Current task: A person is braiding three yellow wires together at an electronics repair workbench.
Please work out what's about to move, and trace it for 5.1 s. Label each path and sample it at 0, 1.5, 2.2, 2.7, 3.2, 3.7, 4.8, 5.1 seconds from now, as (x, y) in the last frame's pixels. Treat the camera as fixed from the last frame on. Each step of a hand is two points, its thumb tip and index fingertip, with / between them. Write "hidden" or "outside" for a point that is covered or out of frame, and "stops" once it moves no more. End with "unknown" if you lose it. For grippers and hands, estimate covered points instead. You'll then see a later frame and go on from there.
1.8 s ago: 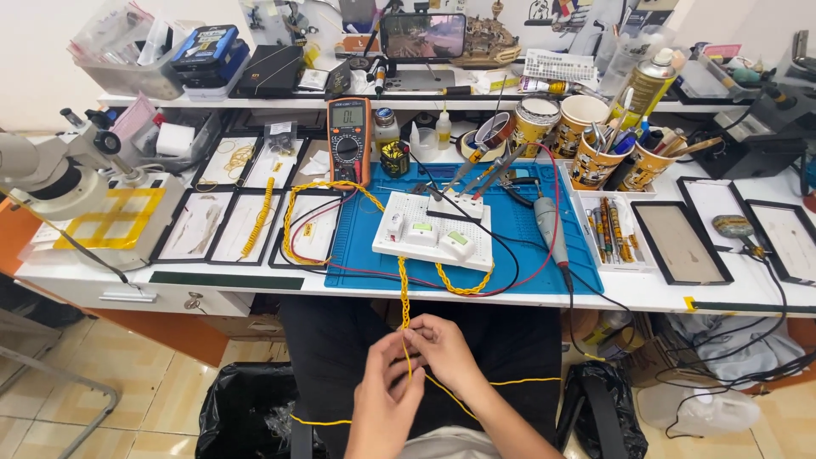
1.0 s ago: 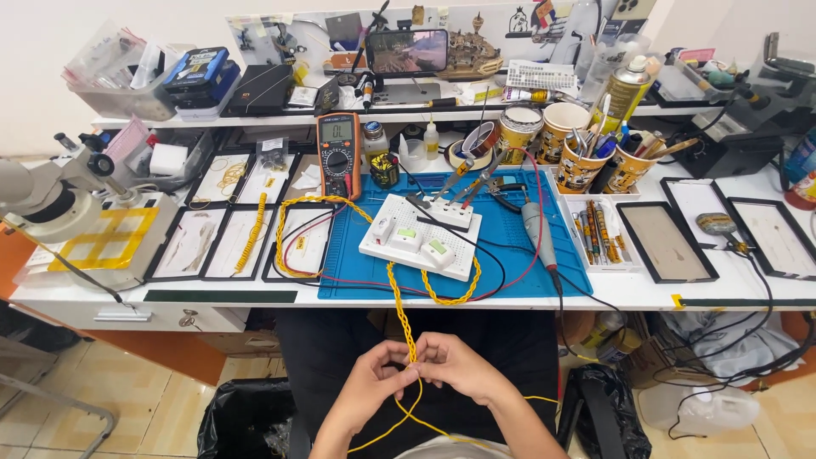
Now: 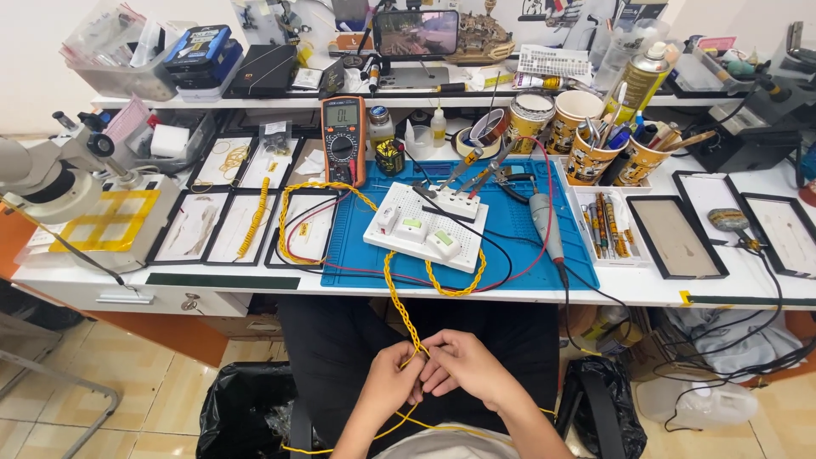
yellow wires, partly braided: (418, 347) (397, 341) (390, 345) (393, 331) (400, 336) (419, 328) (367, 331) (352, 324)
left hand: (423, 357)/(420, 373) (403, 345)/(410, 360) (396, 362)/(401, 356) (411, 376)/(396, 336) (429, 382)/(425, 344) (404, 364)/(377, 317) (367, 339)/(369, 333) (354, 332)/(354, 326)
right hand: (427, 347)/(418, 353) (634, 389)/(627, 383) (395, 354)/(393, 354) (394, 340)/(394, 339) (394, 344)/(402, 348) (417, 352)/(412, 329) (471, 360)/(481, 374) (586, 428)/(588, 436)

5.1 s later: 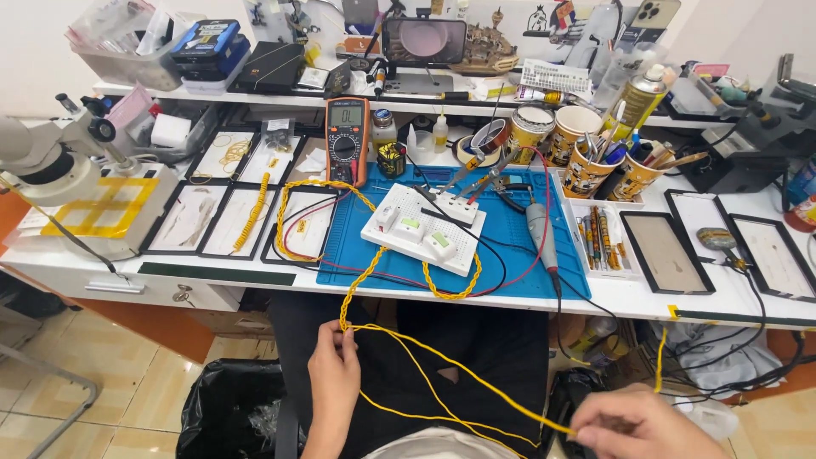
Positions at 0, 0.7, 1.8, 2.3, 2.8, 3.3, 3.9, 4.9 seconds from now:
yellow wires, partly braided: (347, 325) (361, 333) (376, 341) (378, 349) stops
left hand: (348, 333)/(348, 327) (364, 337)/(369, 336) (385, 343)/(384, 343) (390, 355)/(389, 354) (386, 353)/(386, 352) (390, 360)/(391, 356) (387, 360)/(390, 355) (392, 370)/(390, 352)
right hand: (575, 436)/(577, 445) (445, 362)/(439, 333) (400, 373)/(399, 388) (405, 373)/(398, 379) (410, 361)/(427, 373) (392, 359)/(388, 358) (387, 359)/(385, 357) (388, 367)/(390, 363)

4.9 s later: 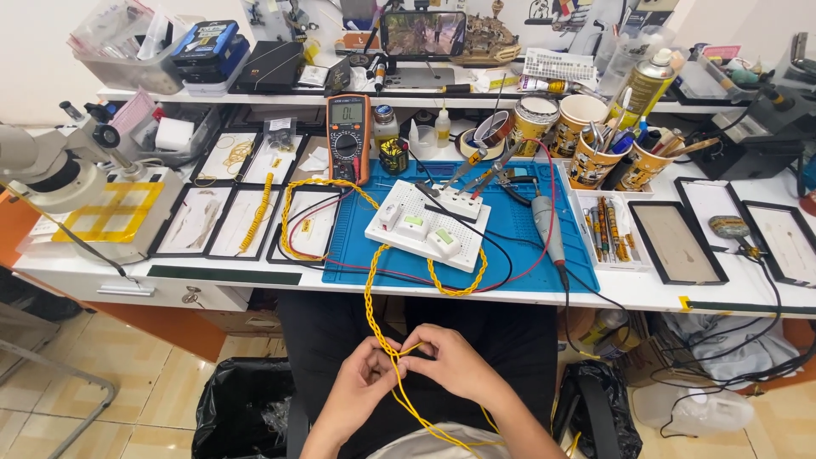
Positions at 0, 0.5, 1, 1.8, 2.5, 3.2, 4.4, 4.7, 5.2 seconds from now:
yellow wires, partly braided: (390, 351) (387, 353) (387, 356) (389, 358) (399, 348) (400, 347) (375, 332) (393, 340) (389, 341)
left hand: (404, 367)/(402, 349) (401, 371)/(398, 351) (404, 380)/(404, 345) (394, 371)/(397, 375) (410, 357)/(409, 366) (412, 354)/(412, 357) (384, 335)/(375, 341) (404, 343)/(399, 338) (396, 350)/(395, 344)
right hand: (400, 363)/(402, 359) (393, 376)/(397, 363) (398, 375)/(403, 371) (402, 375)/(404, 362) (416, 358)/(410, 375) (410, 364)/(413, 365) unknown

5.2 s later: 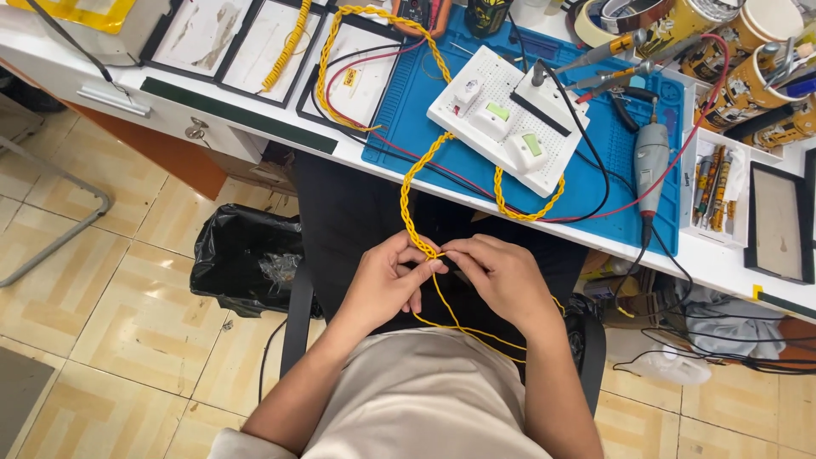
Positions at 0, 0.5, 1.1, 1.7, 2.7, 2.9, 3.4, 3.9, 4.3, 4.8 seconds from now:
yellow wires, partly braided: (430, 251) (427, 243) (422, 246) (436, 252) (433, 254) (431, 252) (429, 249) (432, 258) (438, 267) (443, 266)
left hand: (436, 263)/(436, 256) (437, 258)/(427, 257) (432, 252)/(442, 244) (449, 265)/(452, 242) (434, 263)/(438, 243) (434, 260)/(438, 245) (436, 259)/(437, 251) (438, 267)/(441, 259) (446, 279)/(443, 271) (452, 279)/(448, 271)
right hand: (453, 257)/(444, 250) (434, 283)/(446, 279) (439, 270)/(433, 279) (467, 267)/(460, 247) (454, 275)/(445, 259) (452, 276)/(443, 257) (464, 291)/(439, 256) (443, 287)/(436, 278) (437, 283)/(458, 282) (450, 290)/(469, 297)

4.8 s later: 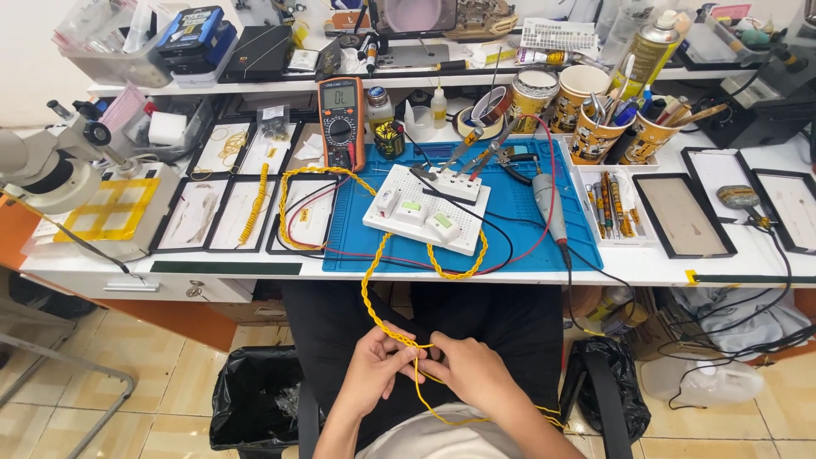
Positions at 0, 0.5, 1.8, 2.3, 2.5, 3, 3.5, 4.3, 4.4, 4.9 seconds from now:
yellow wires, partly braided: (408, 340) (413, 338) (396, 335) (406, 340) (410, 336) (411, 332) (412, 333) (407, 327) (410, 330) (397, 327)
left hand: (417, 350)/(413, 344) (422, 345)/(418, 336) (406, 338)/(400, 333) (418, 352)/(416, 335) (420, 346)/(424, 334) (417, 339)/(422, 342) (423, 343)/(425, 339) (412, 337)/(416, 333) (415, 337)/(419, 335) (401, 334)/(404, 329)
right hand: (420, 361)/(440, 363) (439, 361)/(453, 372) (416, 349)/(420, 352) (425, 348)/(429, 351) (429, 345)/(433, 347) (429, 346)/(427, 354) (431, 353)/(430, 351) (626, 397)/(604, 374) (648, 406)/(625, 387) (660, 424)/(656, 429)

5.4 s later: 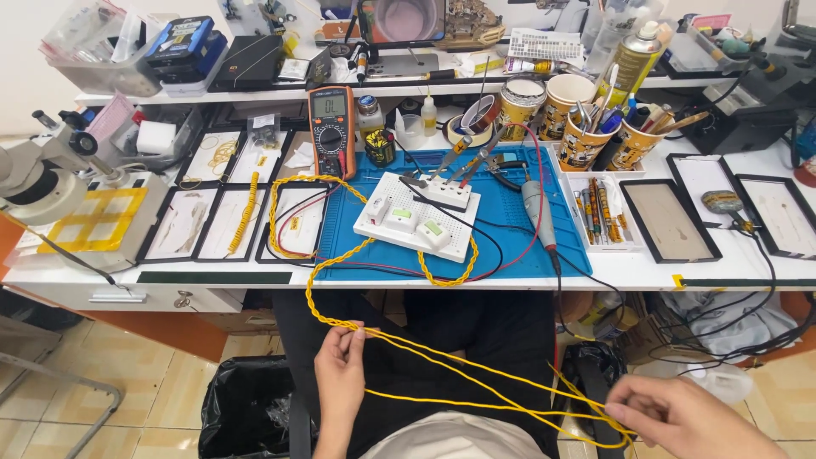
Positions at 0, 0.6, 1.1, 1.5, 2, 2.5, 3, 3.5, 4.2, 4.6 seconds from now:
yellow wires, partly braided: (361, 328) (349, 322) (345, 323) (337, 325) (382, 335) (375, 336) (363, 333) (359, 334) (344, 335) (353, 335)
left hand: (360, 332)/(363, 326) (344, 321)/(347, 317) (336, 323)/(337, 317) (327, 326)/(327, 324) (388, 339)/(392, 336) (388, 347)/(383, 348) (372, 344)/(371, 340) (365, 340)/(364, 335) (355, 342)/(350, 338) (366, 343)/(366, 335)
right hand: (609, 411)/(613, 421) (644, 431)/(641, 444) (675, 446)/(649, 421) (802, 442)/(798, 447) (414, 342)/(402, 331) (391, 338)/(401, 340) (379, 344)/(383, 344) (364, 376)/(370, 348) (364, 363)/(358, 343) (387, 344)/(374, 335)

